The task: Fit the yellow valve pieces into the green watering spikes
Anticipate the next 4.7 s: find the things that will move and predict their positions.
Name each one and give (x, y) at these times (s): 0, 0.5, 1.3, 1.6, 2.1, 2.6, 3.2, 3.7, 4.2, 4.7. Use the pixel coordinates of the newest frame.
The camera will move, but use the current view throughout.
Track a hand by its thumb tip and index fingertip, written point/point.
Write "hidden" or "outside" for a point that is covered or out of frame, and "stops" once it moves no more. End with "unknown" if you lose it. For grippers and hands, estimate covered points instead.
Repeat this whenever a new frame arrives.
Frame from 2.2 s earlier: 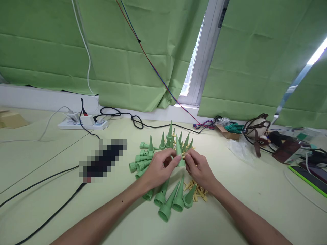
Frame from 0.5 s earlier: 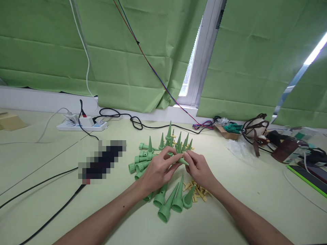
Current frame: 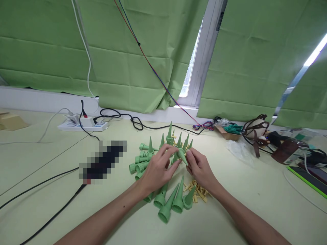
left hand: (178, 161)/(180, 153) (177, 153)/(173, 167) (181, 158)/(173, 166) (183, 160)/(176, 162) (183, 162)/(178, 157) (182, 161)/(178, 156) (182, 159)/(179, 152) (181, 163)/(182, 153) (175, 163)/(187, 153) (177, 162)/(183, 154)

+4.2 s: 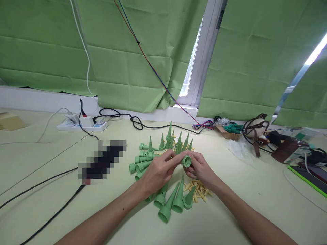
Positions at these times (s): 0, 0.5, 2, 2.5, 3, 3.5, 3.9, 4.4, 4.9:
green watering spike: (186, 161) (184, 158) (180, 157) (181, 156) (184, 161) (183, 157) (185, 157) (181, 160) (180, 159)
left hand: (175, 163)/(188, 153) (177, 162)/(183, 154) (183, 163)/(177, 166) (182, 165)/(178, 167) (179, 164)/(188, 157) (179, 161)/(180, 153) (179, 157)/(178, 158) (182, 159)/(175, 166) (183, 161)/(176, 166)

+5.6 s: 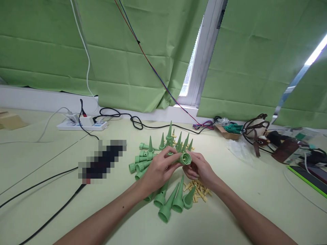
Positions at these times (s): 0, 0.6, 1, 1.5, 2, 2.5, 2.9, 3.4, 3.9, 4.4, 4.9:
green watering spike: (185, 159) (184, 162) (181, 155) (179, 156) (183, 160) (183, 162) (181, 160) (184, 156) (186, 162) (182, 157) (179, 157)
left hand: (180, 163)/(185, 158) (176, 160)/(181, 156) (177, 153)/(174, 163) (182, 159)/(176, 165) (180, 164)/(186, 159) (179, 158)/(174, 170) (184, 162)/(177, 167) (183, 164)/(182, 163) (178, 162)/(186, 159) (177, 157)/(177, 160) (179, 156)/(174, 164)

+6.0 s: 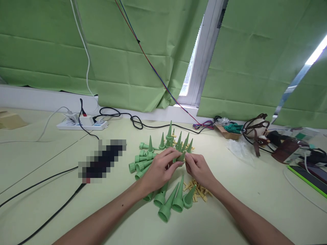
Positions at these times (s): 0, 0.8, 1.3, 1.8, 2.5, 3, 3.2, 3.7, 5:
green watering spike: (181, 158) (178, 155) (178, 157) (177, 160) (177, 161) (177, 158) (176, 158) (176, 158) (173, 158)
yellow valve piece: (183, 157) (183, 155) (183, 156) (182, 163) (178, 167) (178, 165) (178, 165) (177, 165) (175, 163)
left hand: (181, 161)/(183, 162) (181, 155)/(174, 164) (180, 154)/(174, 165) (179, 153)/(178, 165) (179, 153)/(177, 165) (182, 156)/(175, 162) (181, 157)/(174, 163) (182, 157)/(173, 163) (177, 151)/(171, 159)
right hand: (184, 153)/(191, 169) (181, 158)/(188, 171) (181, 160)/(191, 170) (178, 165)/(189, 173) (177, 166)/(183, 175) (177, 165)/(183, 175) (176, 166)/(183, 176) (176, 166)/(183, 177) (183, 159)/(192, 171)

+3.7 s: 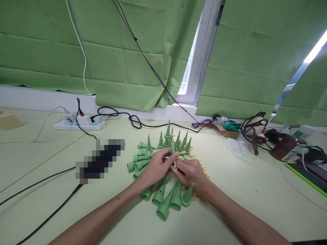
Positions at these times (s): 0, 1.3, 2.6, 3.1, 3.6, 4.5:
left hand: (180, 156)/(171, 163) (175, 150)/(169, 159) (174, 154)/(170, 161) (171, 149)/(170, 153) (174, 154)/(170, 162) (176, 156)/(172, 165)
right hand: (174, 165)/(181, 176) (180, 158)/(190, 170) (190, 146)/(191, 150) (191, 149)/(191, 152) (189, 157)/(190, 160) (188, 153)/(188, 157)

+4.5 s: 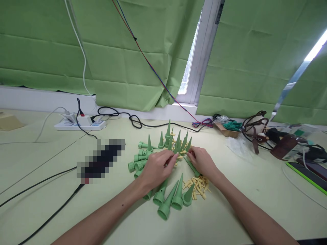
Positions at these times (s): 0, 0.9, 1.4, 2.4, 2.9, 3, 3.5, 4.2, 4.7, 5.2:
yellow valve piece: (185, 154) (179, 157) (179, 159) (179, 154) stops
left hand: (177, 156)/(173, 164) (180, 163)/(177, 167) (179, 161)/(178, 165) (176, 157)/(179, 156) (172, 150)/(173, 147) (171, 149)/(171, 145) (175, 158)/(171, 159) (174, 160)/(170, 163) (176, 159)/(174, 162) (176, 155)/(176, 158)
right hand: (189, 153)/(189, 157) (180, 156)/(179, 159) (182, 154)/(180, 156) (181, 155)/(180, 156) (183, 153)/(181, 155) (183, 153)/(182, 155) (184, 152)/(181, 155) (183, 153)/(180, 156) (183, 153)/(179, 154) (184, 152)/(180, 153)

